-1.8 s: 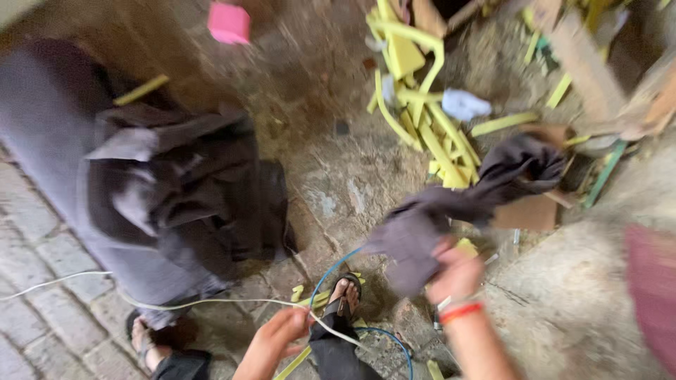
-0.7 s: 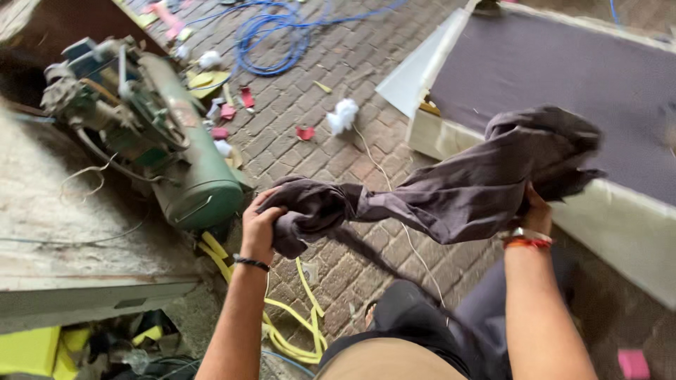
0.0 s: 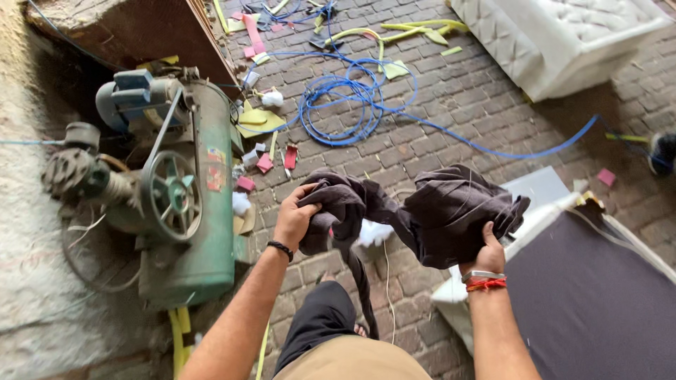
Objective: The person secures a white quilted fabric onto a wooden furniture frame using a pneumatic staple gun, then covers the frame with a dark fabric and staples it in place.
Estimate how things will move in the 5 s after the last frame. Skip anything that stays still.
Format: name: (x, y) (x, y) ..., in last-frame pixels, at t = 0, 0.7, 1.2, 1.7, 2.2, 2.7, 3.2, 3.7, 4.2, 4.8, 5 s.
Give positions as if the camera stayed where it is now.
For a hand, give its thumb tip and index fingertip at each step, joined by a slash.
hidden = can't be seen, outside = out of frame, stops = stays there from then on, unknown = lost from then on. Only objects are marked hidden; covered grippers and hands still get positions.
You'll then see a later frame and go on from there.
large dark grey fabric: (423, 216) (421, 80) outside outside outside outside outside outside outside outside outside
left hand: (318, 205)/(320, 187) (333, 7)/outside outside outside outside outside outside outside outside outside outside
right hand: (491, 221)/(476, 209) (464, 32)/(460, 31) outside outside outside outside outside outside outside outside outside

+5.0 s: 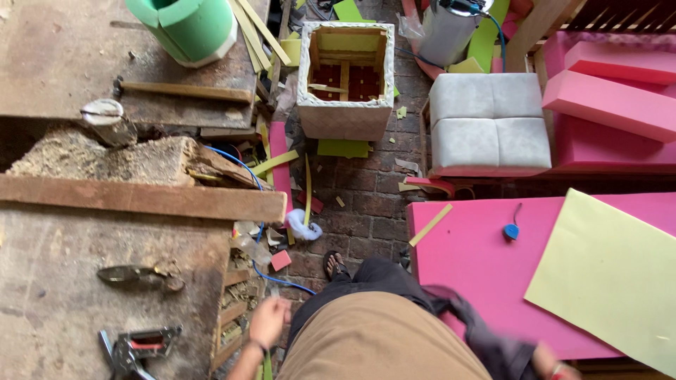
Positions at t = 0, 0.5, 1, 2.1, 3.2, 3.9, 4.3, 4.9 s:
large dark grey fabric: (486, 338) (410, 240) (334, 141) (367, 86) (384, 86) (382, 77) (382, 67) (363, 88)
left hand: (286, 302)/(291, 305) (279, 281)/(279, 284) (338, 139)/(326, 147) (362, 112)/(360, 97) (362, 95)/(363, 101) (362, 78)/(358, 80) (382, 83)/(373, 90) (319, 108)/(318, 112)
right hand: (509, 336)/(513, 342) (481, 226)/(481, 229) (415, 30)/(409, 34) (374, 69)/(362, 69) (377, 54)/(371, 56) (381, 52)/(378, 46) (367, 4)/(372, 6) (364, 20)/(361, 17)

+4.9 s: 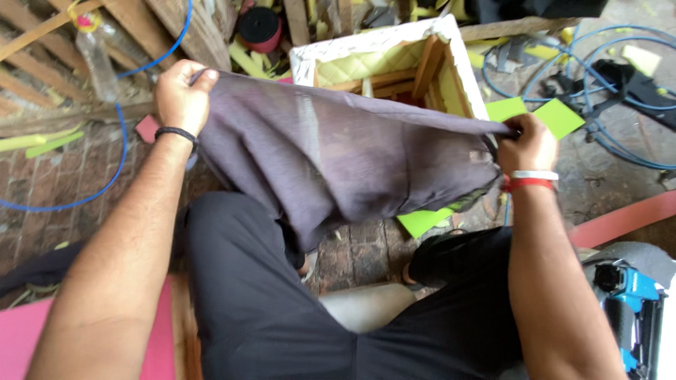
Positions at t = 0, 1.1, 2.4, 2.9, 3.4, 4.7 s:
large dark grey fabric: (338, 158) (396, 216) (391, 177) (380, 188) (395, 168) (399, 171)
left hand: (221, 64)/(215, 66) (321, 190)/(304, 190) (281, 114)/(279, 116) (271, 114)/(275, 114) (305, 122)/(293, 112) (339, 273)/(330, 256)
right hand: (505, 128)/(508, 119) (493, 171)/(500, 169) (503, 63)/(506, 41) (427, 90)/(442, 60) (476, 151)/(510, 138) (524, 206)/(535, 198)

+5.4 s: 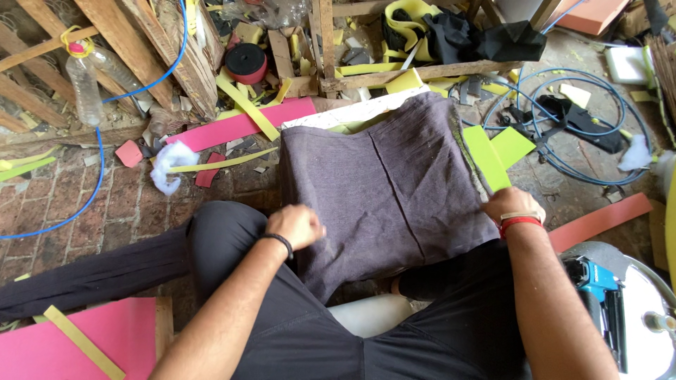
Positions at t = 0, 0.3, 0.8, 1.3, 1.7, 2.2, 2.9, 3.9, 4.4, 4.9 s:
large dark grey fabric: (386, 195) (381, 194) (373, 205) (373, 203) (380, 197) (376, 199) (372, 206) (375, 205) (385, 200) (384, 207)
blue pneumatic staple gun: (598, 299) (598, 299) (598, 299) (598, 299) (598, 299) (598, 299) (598, 299) (590, 339) (514, 126) (449, 98)
left hand: (327, 232)/(316, 232) (309, 155)/(301, 142) (268, 140)/(267, 142) (369, 111)/(369, 104) (411, 101)/(408, 104) (414, 107)/(425, 93) (409, 99)/(405, 99) (413, 102)/(413, 99) (416, 104)/(410, 102) (419, 105)/(413, 109)
right hand: (482, 207)/(491, 203) (452, 165)/(470, 153) (443, 125)/(454, 119) (433, 121)/(435, 117) (431, 119)/(433, 112) (431, 110)/(428, 103) (404, 127)/(420, 123) (562, 348)/(621, 340) (508, 147)/(519, 158) (441, 105)/(446, 109)

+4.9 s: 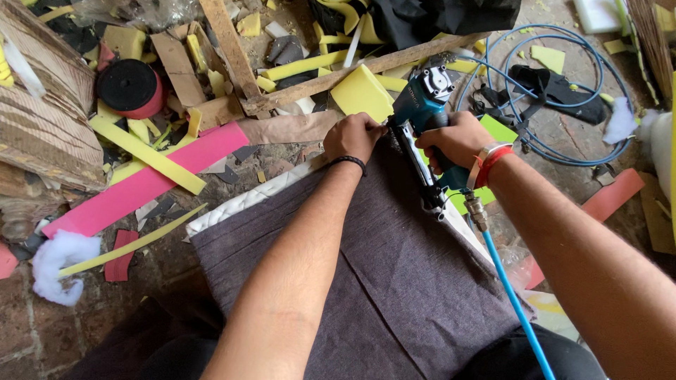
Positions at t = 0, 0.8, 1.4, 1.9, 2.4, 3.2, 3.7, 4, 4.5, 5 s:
large dark grey fabric: (364, 274) (370, 270) (366, 277) (361, 272) (368, 346) (368, 346) (368, 346) (368, 346) (368, 346) (353, 299)
blue pneumatic staple gun: (431, 137) (424, 140) (400, 147) (433, 171) (545, 366) outside outside outside (539, 355) (433, 219)
left hand: (383, 128)/(376, 133) (349, 144)/(341, 147) (347, 143)/(338, 146) (313, 162)/(307, 163) (438, 308)/(426, 248) outside/(482, 370) outside/(465, 333) (440, 290)/(456, 310) (354, 197)/(349, 193) (323, 149)/(316, 153)
right hand: (417, 141)/(425, 143) (414, 141)/(421, 147) (399, 149)/(405, 152) (431, 158)/(424, 151) (484, 272)/(452, 250) (539, 269)/(528, 260) (522, 278)/(501, 272) (496, 288)/(464, 266) (471, 283)/(436, 250) (409, 204)/(413, 205)

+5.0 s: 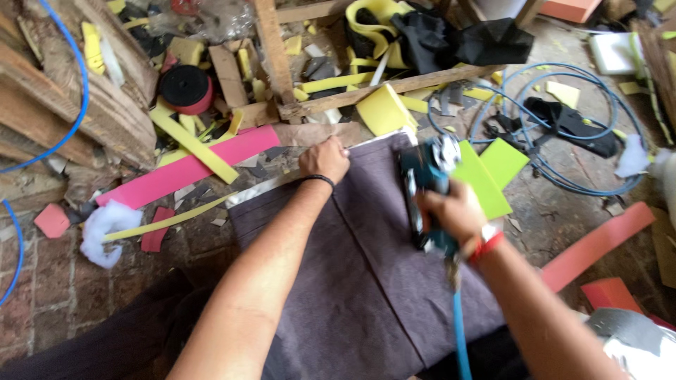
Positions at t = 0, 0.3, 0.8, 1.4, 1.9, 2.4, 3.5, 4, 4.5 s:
large dark grey fabric: (359, 264) (358, 264) (351, 262) (350, 265) (342, 268) (338, 272) (318, 282) (342, 284) (356, 271)
blue pneumatic staple gun: (431, 192) (410, 156) (406, 152) (391, 157) (373, 162) (360, 168) (361, 164) (449, 185) (621, 321)
left hand: (345, 150)/(339, 152) (350, 155)/(345, 157) (350, 156)/(347, 158) (321, 167)/(318, 167) (325, 166)/(321, 166) (327, 166)/(321, 163) (248, 192)/(246, 191) (255, 196)/(240, 177) (286, 244)/(243, 241)
right hand: (416, 196)/(420, 199) (395, 159)/(402, 161) (392, 159)/(400, 164) (376, 164)/(382, 166) (361, 170)/(369, 175) (350, 177)/(357, 182) (349, 173)/(354, 177) (433, 203)/(451, 205) (597, 338)/(629, 313)

